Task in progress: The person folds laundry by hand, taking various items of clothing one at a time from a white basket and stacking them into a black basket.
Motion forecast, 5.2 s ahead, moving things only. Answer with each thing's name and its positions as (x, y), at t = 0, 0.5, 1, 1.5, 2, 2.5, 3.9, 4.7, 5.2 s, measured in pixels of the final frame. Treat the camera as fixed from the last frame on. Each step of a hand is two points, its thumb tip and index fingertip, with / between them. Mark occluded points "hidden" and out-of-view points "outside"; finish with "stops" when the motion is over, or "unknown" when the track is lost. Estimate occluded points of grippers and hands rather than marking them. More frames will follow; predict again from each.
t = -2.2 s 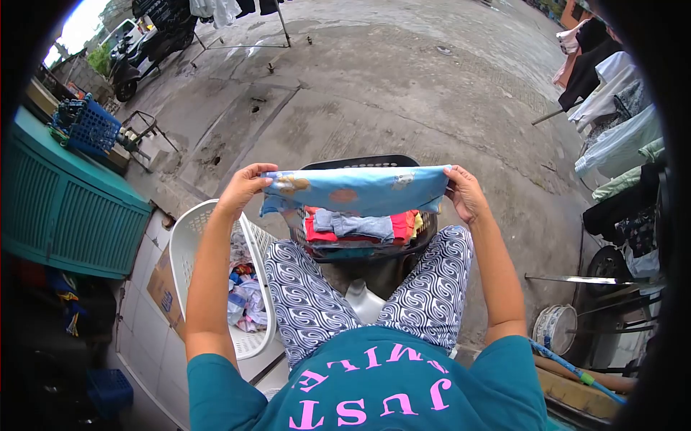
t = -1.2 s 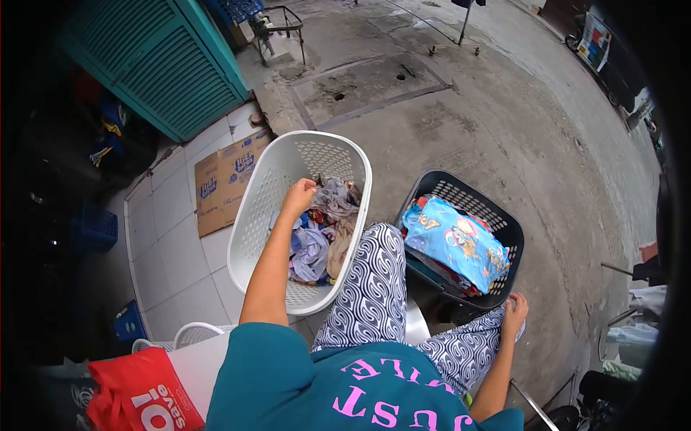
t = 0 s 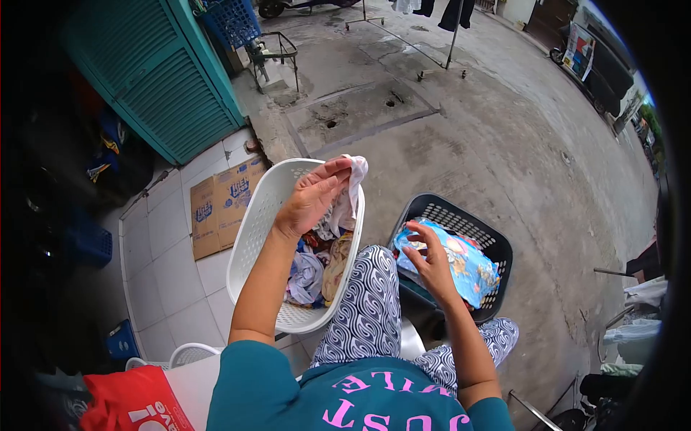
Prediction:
pink checkered pants: (348, 194) (451, 187) (545, 229) (464, 255) (487, 253) (500, 215) (510, 229) (533, 204) (486, 257)
left hand: (338, 178)/(352, 162) (440, 130)/(444, 88) (490, 217)/(495, 202) (501, 217)/(499, 209) (511, 226)/(511, 215) (498, 178)/(491, 158) (472, 230)/(476, 221) (455, 278)/(459, 249) (432, 221)/(427, 202)
right hand: (403, 251)/(410, 226) (510, 169)/(501, 162) (612, 198)/(608, 190) (490, 259)/(505, 228) (529, 213)/(531, 210) (558, 219)/(559, 207) (577, 224)/(577, 194) (612, 174)/(607, 156) (575, 263)/(571, 264)

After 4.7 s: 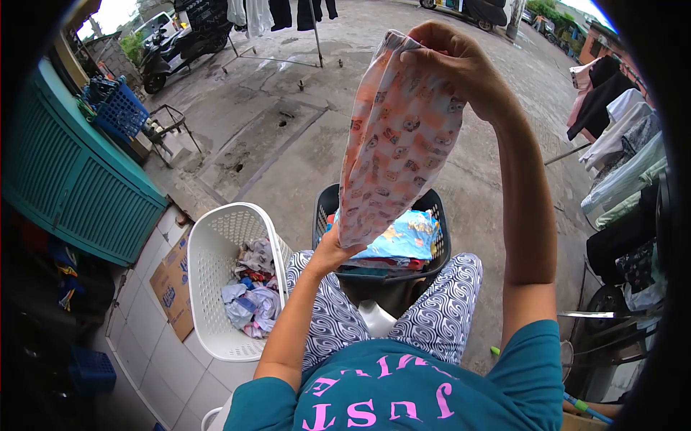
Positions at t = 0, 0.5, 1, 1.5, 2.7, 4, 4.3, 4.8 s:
pink checkered pants: (397, 140) (402, 209) (387, 237) (369, 234) (380, 236) stops
white cartoon-print pants: (257, 256) (257, 256) (257, 256) (257, 256) (247, 230) (358, 208) (362, 215) (381, 151)
left hand: (361, 244)/(355, 217) (322, 207)/(314, 194) (304, 201)/(295, 190) (233, 260)/(231, 255) (238, 237)/(241, 233) (367, 163)/(353, 148) (364, 180)/(336, 148) (301, 88)/(303, 73)
right hand: (405, 58)/(402, 48) (489, 165)/(487, 168) (447, 222)/(450, 219) (403, 225)/(401, 225) (268, 227)/(268, 223) (361, 194)/(351, 151) (351, 177)/(352, 172) (432, 99)/(418, 76)

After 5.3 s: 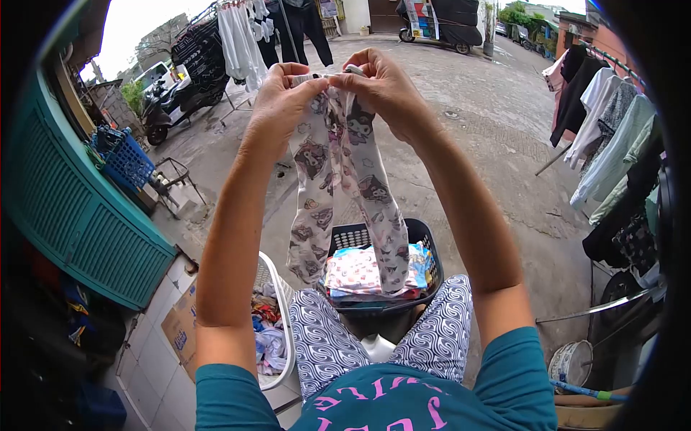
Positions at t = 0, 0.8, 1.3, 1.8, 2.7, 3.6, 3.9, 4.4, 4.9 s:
white cartoon-print pants: (341, 162) (358, 184) (381, 173) (379, 164) (399, 263) (372, 270) stops
pale gray-blue shirt: (270, 348) (270, 348) (270, 348) (270, 348) (270, 348) (264, 342) (256, 339) (221, 245) (335, 222)
left hand: (323, 84)/(307, 74) (306, 156)/(302, 145) (344, 197)/(348, 171) (356, 274)/(356, 255) (333, 285)/(336, 271) (245, 334)/(236, 328) (239, 325)/(234, 322) (171, 212)/(184, 205) (245, 182)/(245, 182)
right hand: (334, 81)/(341, 72) (323, 116)/(324, 96) (324, 119)/(322, 104) (360, 85)/(344, 71) (472, 242)/(468, 235) (386, 285)/(378, 277) (350, 265)/(339, 260) (255, 274)/(255, 260) (377, 190)/(377, 182)

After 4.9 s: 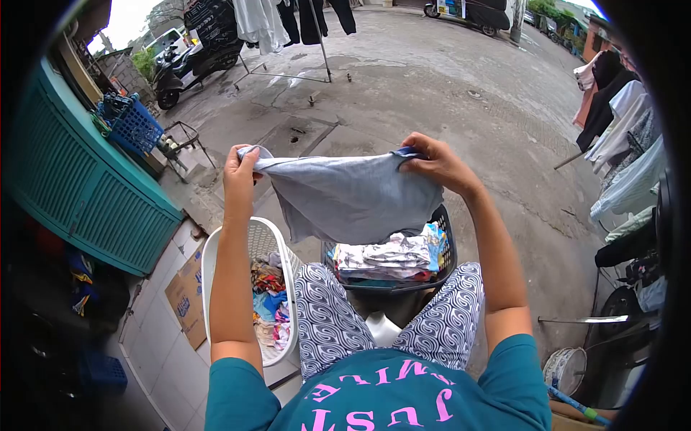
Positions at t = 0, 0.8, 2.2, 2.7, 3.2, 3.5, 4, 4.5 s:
pale gray-blue shirt: (351, 196) (369, 249) stops
inside-out red patterned pants: (279, 329) (279, 329) (279, 329) (274, 316) (266, 295) (257, 288) (203, 232) (264, 141)
left hand: (253, 149)/(254, 148) (310, 257)/(306, 249) (296, 332)/(289, 316) (302, 304)/(302, 301) (261, 289)/(257, 277) (255, 285)/(250, 273) (160, 203)/(150, 202) (158, 97)/(159, 76)
right hand: (403, 167)/(403, 157) (413, 303)/(410, 296) (355, 281)/(351, 275) (302, 270)/(285, 264) (280, 282)/(289, 277) (280, 287)/(274, 268) (225, 193)/(215, 181) (325, 25)/(307, 5)

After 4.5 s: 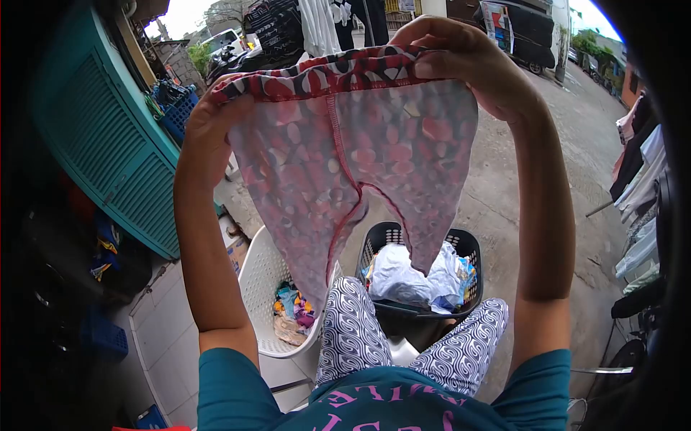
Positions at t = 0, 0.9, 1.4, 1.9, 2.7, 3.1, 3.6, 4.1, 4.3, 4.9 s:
inside-out red patterned pants: (348, 156) (449, 153) (473, 174) (488, 189) (448, 287) (426, 285) (437, 285) stops
pink and purple cartoon top: hidden hidden hidden hidden hidden (307, 303) (307, 303) (316, 304) (306, 288) (363, 231)
left hand: (254, 96)/(254, 76) (431, 81)/(419, 39) unknown
right hand: (411, 69)/(396, 48) (444, 78)/(437, 56) unknown

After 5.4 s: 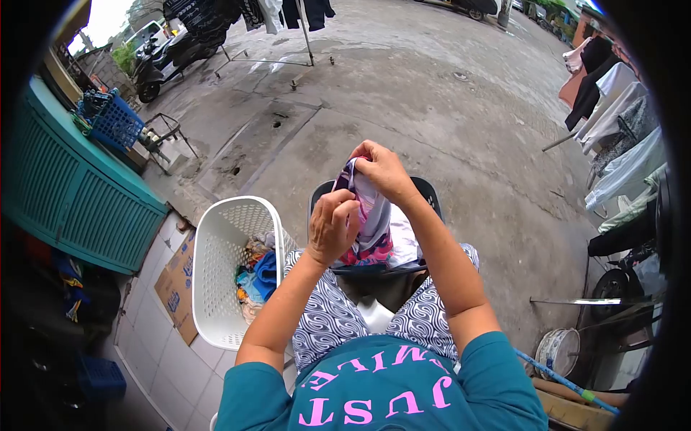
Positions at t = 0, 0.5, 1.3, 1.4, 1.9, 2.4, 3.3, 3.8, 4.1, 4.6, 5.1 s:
pink and purple cartoon top: (365, 218) (375, 193) (383, 246) (384, 253) (379, 227) stops
blue pants: (266, 274) (266, 274) (266, 274) (266, 274) (266, 274) (266, 274) (242, 241) (232, 156) (262, 149) (322, 223) (342, 90)
left hand: (357, 213)/(353, 199) (313, 212)/(321, 198) (313, 285)/(322, 266) (316, 299)/(326, 277) (311, 205)/(307, 184) (236, 264)/(232, 258) (234, 245)/(239, 237) (124, 153)/(113, 99) (136, 117)/(151, 62) (313, 163)/(315, 116) (243, 53)/(262, 34)
right hand: (357, 162)/(356, 158) (452, 110)/(454, 107) (480, 248)/(477, 243) (466, 275)/(467, 268) (427, 185)/(432, 178) (414, 264)/(417, 243) (322, 241)/(316, 234) (313, 210)/(310, 210) (340, 192)/(339, 181) (330, 162)/(286, 152) outside

